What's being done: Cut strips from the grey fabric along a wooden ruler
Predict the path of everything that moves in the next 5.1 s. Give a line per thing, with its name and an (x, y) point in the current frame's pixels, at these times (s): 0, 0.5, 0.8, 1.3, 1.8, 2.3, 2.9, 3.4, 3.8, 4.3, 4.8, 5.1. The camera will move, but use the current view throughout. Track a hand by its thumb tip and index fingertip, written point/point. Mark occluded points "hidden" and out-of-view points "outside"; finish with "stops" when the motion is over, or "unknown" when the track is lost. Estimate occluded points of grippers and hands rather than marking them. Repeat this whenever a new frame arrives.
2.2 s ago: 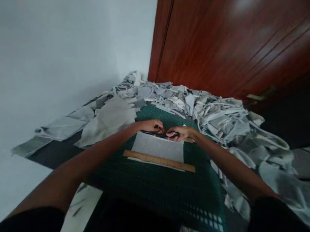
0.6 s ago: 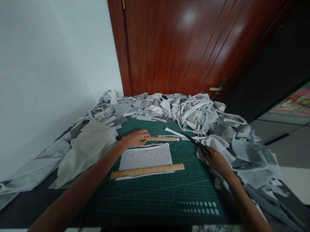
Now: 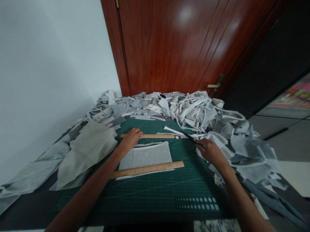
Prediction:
wooden ruler: (148, 136) (146, 135) (147, 144) (152, 155) (151, 156) (149, 150) (150, 149) (153, 158) (153, 157) stops
wooden ruler with markings: (147, 169) (147, 169) (147, 169) (147, 169) (149, 171) (149, 171) (150, 172) (149, 184) stops
rectangular grey fabric piece: (145, 158) (145, 158) (145, 158) (145, 158) (145, 158) (147, 161) (147, 161) (147, 169) stops
thin grey fabric strip: (146, 144) (146, 144) (146, 144) (146, 144) (146, 144) (146, 144) (146, 144) (146, 144) (146, 146) (149, 143) (155, 142) (155, 142)
left hand: (141, 137)/(142, 137) (138, 137)/(145, 134) (147, 146)/(152, 140) (142, 160)/(151, 153) (149, 171)/(158, 167) (151, 170)/(158, 167) (150, 171)/(158, 167) (149, 184)/(158, 181) (151, 172)/(157, 168) (152, 168)/(157, 158) stops
right hand: (197, 145)/(195, 143) (170, 141)/(165, 136) (170, 144)/(166, 139) (161, 159)/(156, 156) (156, 158)/(153, 155) (154, 151)/(150, 150) (155, 151)/(151, 149) (160, 160)/(155, 157) (164, 154)/(161, 151) (166, 139)/(166, 141) (180, 138)/(179, 137) (178, 137)/(177, 137)

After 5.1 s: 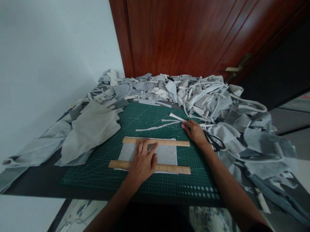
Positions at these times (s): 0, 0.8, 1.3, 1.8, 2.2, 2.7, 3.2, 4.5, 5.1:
pink tailor's chalk: (183, 126) (150, 139) (150, 139) (152, 139) (158, 139) (166, 140) (173, 140) (135, 139) (130, 138)
left hand: (155, 155)/(158, 143) (155, 157)/(156, 143) (155, 157)/(154, 144) (156, 156)/(155, 143) (155, 155)/(155, 143) (155, 154)/(155, 142) (155, 153)/(155, 142) (154, 156)/(153, 146) (154, 157)/(153, 148)
right hand: (182, 126)/(181, 125) (152, 138)/(150, 140) (152, 138)/(150, 139) (154, 139)/(152, 141) (160, 139)/(158, 140) (168, 140)/(166, 141) (174, 140)/(172, 142) (138, 139)/(136, 141) (134, 138)/(131, 140)

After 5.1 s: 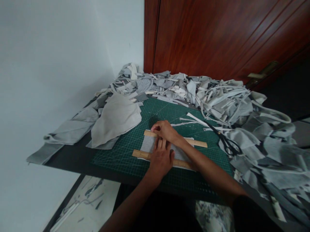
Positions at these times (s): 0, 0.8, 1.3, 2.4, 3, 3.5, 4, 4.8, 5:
wooden ruler: (175, 139) (175, 138) (176, 138) (175, 139) (175, 139) (176, 138) (176, 138) (175, 133) (175, 132)
pink tailor's chalk: (152, 130) (167, 131) (179, 134) (148, 130) (148, 130) (160, 130) (188, 125) (192, 128) (192, 128)
left hand: (173, 151)/(171, 142) (172, 150)/(171, 137) (172, 149)/(171, 137) (172, 150)/(169, 141) (172, 150)/(169, 141) (171, 148)/(170, 139) (170, 148)/(170, 136) (157, 131)/(160, 129) (152, 131)/(161, 128)
right hand: (153, 130)/(150, 132) (169, 133)/(166, 136) (181, 135)/(179, 138) (149, 129)/(147, 131) (150, 130)/(148, 132) (162, 131)/(160, 133) (188, 127)/(186, 125) (194, 139)/(192, 136) (194, 137)/(192, 135)

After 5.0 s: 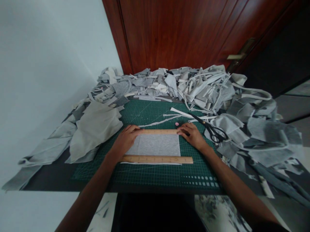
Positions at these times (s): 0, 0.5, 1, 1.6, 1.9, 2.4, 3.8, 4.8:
black scissors: (208, 126) (208, 126) (202, 122) (206, 125) (207, 127) (216, 121) (206, 134) (202, 131)
left hand: (135, 134)/(145, 130) (133, 137)/(146, 131) (142, 134)/(147, 134) (160, 128)/(161, 131) stops
right hand: (178, 133)/(177, 131) (177, 132)/(176, 130) (204, 124)/(202, 121) (212, 130)/(211, 128) (215, 136)/(213, 133) (223, 129)/(223, 125) (214, 132)/(215, 140) (213, 132)/(212, 137)

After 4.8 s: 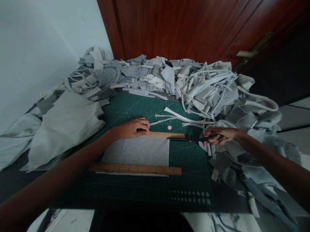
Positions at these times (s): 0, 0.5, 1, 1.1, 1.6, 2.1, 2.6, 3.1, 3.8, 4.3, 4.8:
black scissors: (197, 139) (197, 140) (192, 138) (191, 138) (190, 138) (189, 139) (183, 137) (182, 139) (182, 139) (178, 138) (174, 138)
right hand: (208, 143)/(206, 147) (208, 144)/(208, 147) (203, 140)/(203, 144) (202, 140)/(202, 144) (200, 140)/(201, 144) (198, 137)/(200, 144) (192, 140)/(194, 143) (192, 141)/(193, 145) (191, 141)/(195, 145) (188, 142)/(191, 145) (183, 141)/(186, 145)

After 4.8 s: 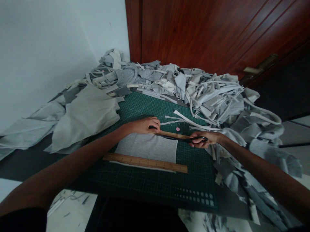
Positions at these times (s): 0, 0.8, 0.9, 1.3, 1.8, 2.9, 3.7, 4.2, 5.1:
black scissors: (182, 139) (180, 139) (178, 139) (176, 138) (176, 138) (171, 137) (169, 137) (167, 137) (163, 137)
right hand: (191, 142)/(193, 146) (189, 139)/(192, 146) (187, 138)/(190, 145) (184, 137)/(187, 145) (185, 139)/(187, 145) (180, 138)/(182, 143) (179, 138)/(181, 143) (176, 134)/(179, 142) (172, 137)/(174, 142)

